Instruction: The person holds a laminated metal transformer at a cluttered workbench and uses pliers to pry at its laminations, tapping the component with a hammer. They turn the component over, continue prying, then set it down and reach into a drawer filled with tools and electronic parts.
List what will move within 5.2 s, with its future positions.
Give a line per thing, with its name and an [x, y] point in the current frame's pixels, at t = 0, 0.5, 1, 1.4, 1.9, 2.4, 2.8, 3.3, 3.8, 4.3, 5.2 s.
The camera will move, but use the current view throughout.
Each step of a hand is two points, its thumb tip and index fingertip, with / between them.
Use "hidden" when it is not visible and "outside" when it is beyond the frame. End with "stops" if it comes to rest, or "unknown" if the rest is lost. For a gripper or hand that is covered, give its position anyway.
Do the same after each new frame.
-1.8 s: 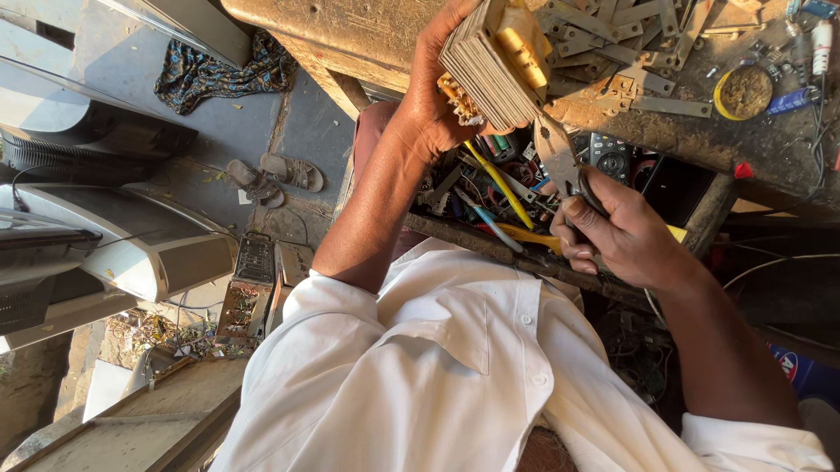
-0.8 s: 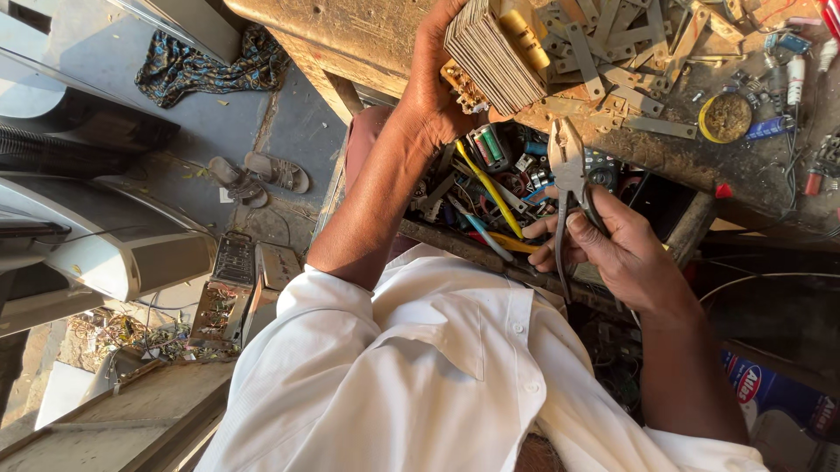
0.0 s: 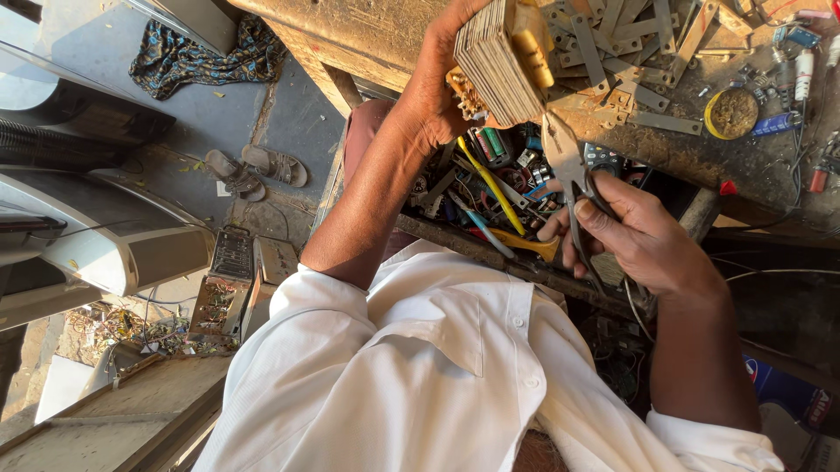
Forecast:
laminated metal transformer: [504, 63] [521, 70] [521, 77] [526, 82] [520, 72] [523, 72] [515, 63] [516, 64] [500, 58] [496, 48] [487, 51]
metal pliers: [572, 177] [603, 164] [773, 268] [738, 337] [594, 198] [709, 307] [757, 330] [564, 168] [642, 188] [624, 190] [549, 173]
left hand: [468, 10]/[520, 30] [513, 20]/[534, 22] [528, 39]/[522, 58] [537, 55]/[507, 51] [540, 52]/[489, 42] [542, 42]/[500, 28] [528, 31]/[492, 19] [523, 33]/[485, 20] [509, 26]/[479, 22] [477, 7]/[497, 15] [441, 0]/[501, 6]
right hand: [580, 210]/[556, 199] [598, 240]/[643, 187] [631, 214]/[694, 192] [589, 228]/[609, 215] [581, 218]/[597, 209] [597, 223]/[631, 219] [595, 231]/[620, 222] [567, 210]/[590, 188] [588, 207]/[626, 180] [579, 227]/[584, 212] [553, 217]/[536, 209]

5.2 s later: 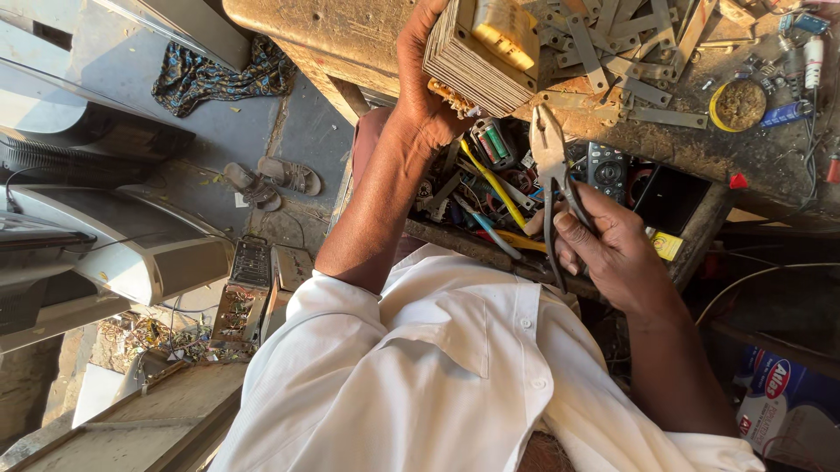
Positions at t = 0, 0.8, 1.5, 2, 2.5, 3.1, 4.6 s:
laminated metal transformer: [486, 55] [484, 55] [502, 57] [533, 39] [522, 31] [510, 23] [508, 28]
metal pliers: [553, 173] [555, 164] [558, 172] [611, 164] [605, 168] [568, 166] [555, 137]
left hand: [438, 9]/[498, 10] [436, 13]/[513, 24] [448, 7]/[525, 25] outside/[513, 35] unknown
right hand: [558, 217]/[542, 210] [566, 210]/[549, 197] [567, 214]/[549, 202] [611, 208]/[592, 191] [602, 212]/[587, 190] [573, 208]/[553, 182] [577, 167]/[543, 174]

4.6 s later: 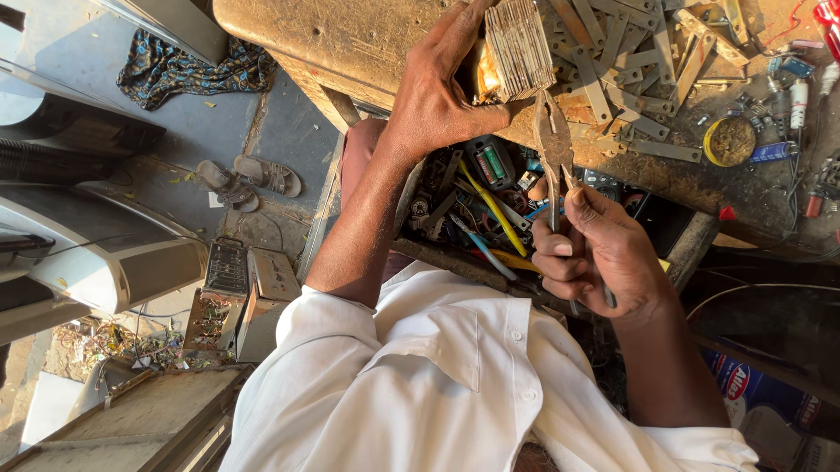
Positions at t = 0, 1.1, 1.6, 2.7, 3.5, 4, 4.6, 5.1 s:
metal pliers: [556, 164] [550, 171] [551, 164] [575, 166] [546, 167] [545, 167] [548, 166] [569, 171]
right hand: [578, 195]/[543, 199] [573, 215]/[528, 188] [566, 208]/[533, 210] [592, 204]/[558, 179] [561, 208]/[526, 185] [565, 206]/[526, 190] [563, 204]/[530, 187] [568, 230]/[554, 189]

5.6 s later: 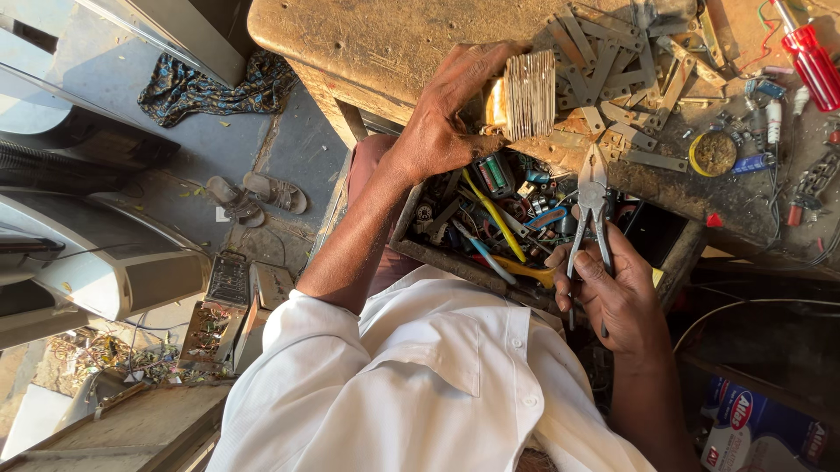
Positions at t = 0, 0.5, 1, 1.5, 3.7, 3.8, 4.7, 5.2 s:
laminated metal transformer: [522, 94] [521, 119] [529, 107] [530, 84] [531, 86] [534, 83] [525, 88] [520, 90]
metal pliers: [592, 206] [595, 219] [593, 223] [591, 222] [563, 223] [607, 213] [578, 211] [580, 215]
left hand: [499, 135]/[510, 48] [489, 154]/[512, 73] [506, 132]/[530, 68] [496, 123]/[543, 78] [556, 81]/[516, 53] [569, 69]/[513, 42] unknown
right hand: [580, 255]/[574, 212] [580, 265]/[580, 220] [578, 269]/[579, 224] [575, 267]/[576, 225] [551, 276]/[584, 222] [569, 262]/[615, 214] [555, 264]/[582, 220] [557, 264]/[584, 221]

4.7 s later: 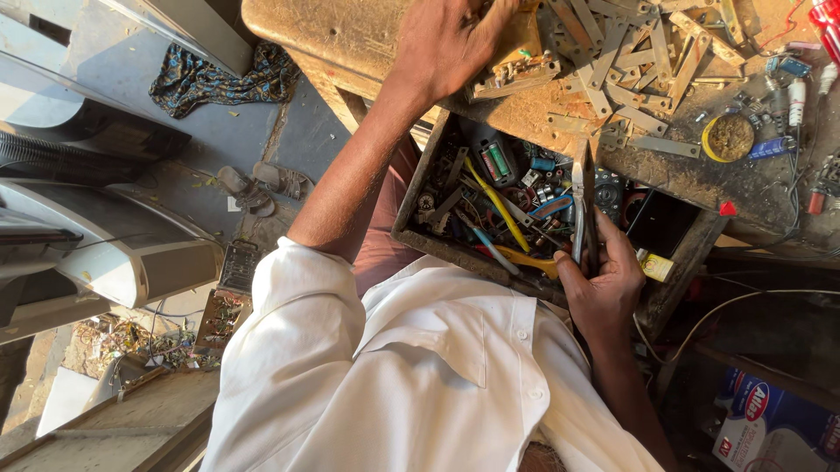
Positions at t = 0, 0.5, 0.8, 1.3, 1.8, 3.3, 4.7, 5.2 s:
laminated metal transformer: [528, 71] [524, 74] [515, 78] [528, 67] [551, 91] [544, 116] [541, 85] [542, 95]
metal pliers: [585, 199] [587, 204] [596, 207] [599, 210] [757, 278] [764, 290] [692, 280] [671, 311]
right hand: [560, 254]/[590, 209] [563, 254]/[592, 210] [568, 256]/[600, 214] [574, 261]/[608, 217] [651, 267]/[650, 240] [608, 253]/[590, 255] [615, 278]/[606, 267] [587, 278]/[577, 274]

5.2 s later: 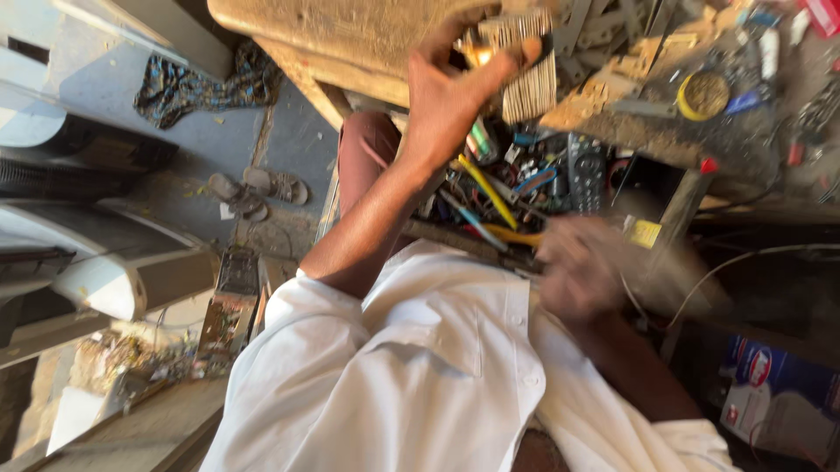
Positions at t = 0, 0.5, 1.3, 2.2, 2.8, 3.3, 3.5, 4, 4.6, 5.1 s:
metal pliers: [656, 269] [661, 232] [629, 217] [586, 193] [559, 166] [609, 205] [588, 180] [592, 187] [682, 314] [588, 178]
left hand: [522, 50]/[502, 17] [532, 61]/[502, 14] [520, 37]/[513, 17] [501, 30]/[489, 34] [521, 41]/[505, 20] [520, 33]/[511, 25] [524, 28]/[515, 22] [504, 27]/[491, 28] [502, 27]/[504, 15] [472, 7]/[477, 50]
right hand: [572, 244]/[562, 242] [575, 239]/[571, 236] [578, 208]/[611, 212] [561, 220]/[598, 235] [550, 211]/[587, 216] [563, 217]/[601, 228] [565, 210]/[601, 230] [560, 223]/[599, 237] [557, 214]/[586, 229] [551, 228]/[578, 213]

